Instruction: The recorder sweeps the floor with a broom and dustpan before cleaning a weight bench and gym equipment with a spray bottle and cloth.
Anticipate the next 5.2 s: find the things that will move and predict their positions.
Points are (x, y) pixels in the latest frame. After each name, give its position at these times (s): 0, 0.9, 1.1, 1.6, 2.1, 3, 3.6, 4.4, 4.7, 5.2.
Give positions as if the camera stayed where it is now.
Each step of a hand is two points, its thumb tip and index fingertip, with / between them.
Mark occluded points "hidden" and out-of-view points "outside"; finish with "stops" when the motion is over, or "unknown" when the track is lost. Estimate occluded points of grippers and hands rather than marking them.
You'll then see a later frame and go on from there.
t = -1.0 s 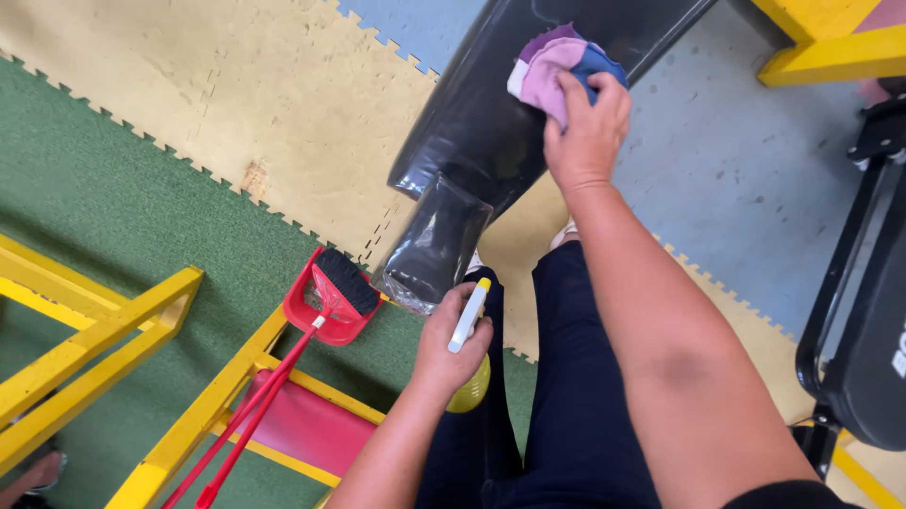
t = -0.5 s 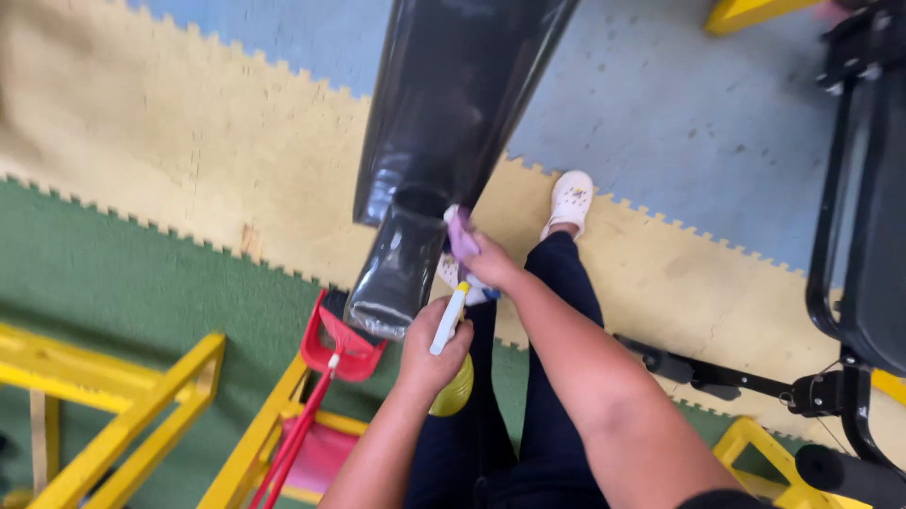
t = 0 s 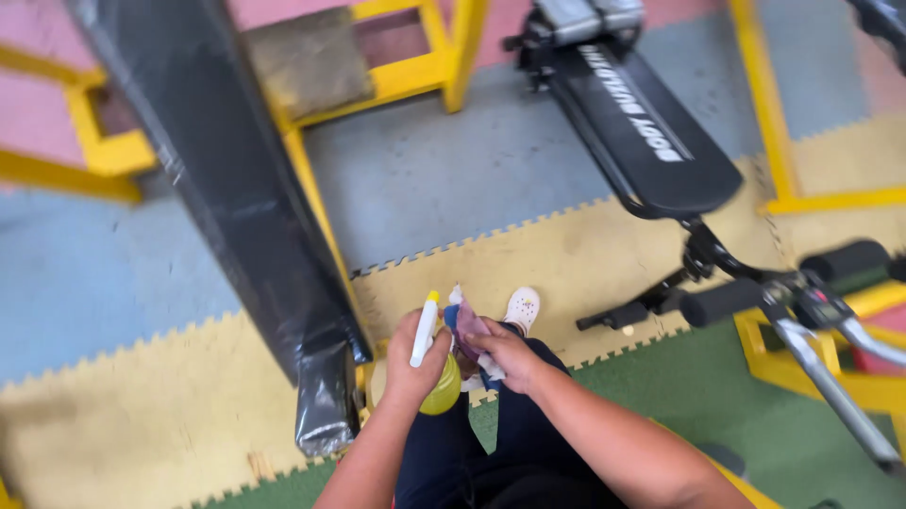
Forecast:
yellow spray bottle with white trigger head: (433, 361) outside outside (873, 385) (873, 411) (876, 468) (877, 460) (862, 446) (867, 440) (860, 424)
pink, purple and blue cloth: (469, 332) (895, 370) (860, 408) (862, 425) (827, 378) (820, 359) (837, 385) (872, 459) (833, 365) (819, 357)
left hand: (446, 334)/(440, 317) (904, 364)/outside outside outside/(905, 369) outside/(885, 386) outside/(877, 440) outside/(875, 443) (891, 437)/(863, 411) (894, 433)/(869, 408) (887, 423)/(866, 402)
right hand: (469, 337)/(461, 323) (892, 403)/(893, 382) (866, 429)/(863, 407) (869, 459)/(857, 429) (834, 404)/(818, 388) (844, 375)/(827, 359) (866, 399)/(838, 390) (888, 466)/(871, 455) (847, 390)/(841, 381) (828, 369)/(822, 354)

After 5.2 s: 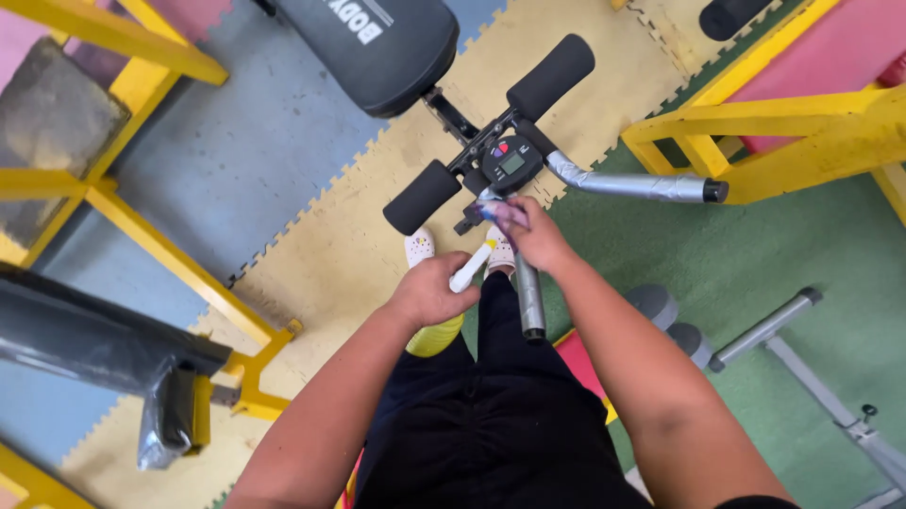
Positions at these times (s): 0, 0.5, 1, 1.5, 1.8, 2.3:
yellow spray bottle with white trigger head: (450, 301) (447, 287) (482, 250) (531, 242) (556, 251) (576, 228)
pink, purple and blue cloth: (501, 212) (536, 298) (630, 157) (555, 159) (659, 190) (623, 150)
left hand: (474, 291)/(475, 268) (477, 289)/(485, 266) (516, 248)/(512, 226) (559, 227)/(545, 208) (588, 230)/(570, 216) (618, 236)/(607, 215)
right hand: (508, 223)/(511, 204) (546, 289)/(522, 284) (656, 224)/(660, 163) (574, 185)/(550, 141) (678, 193)/(639, 179) (638, 148)/(624, 164)

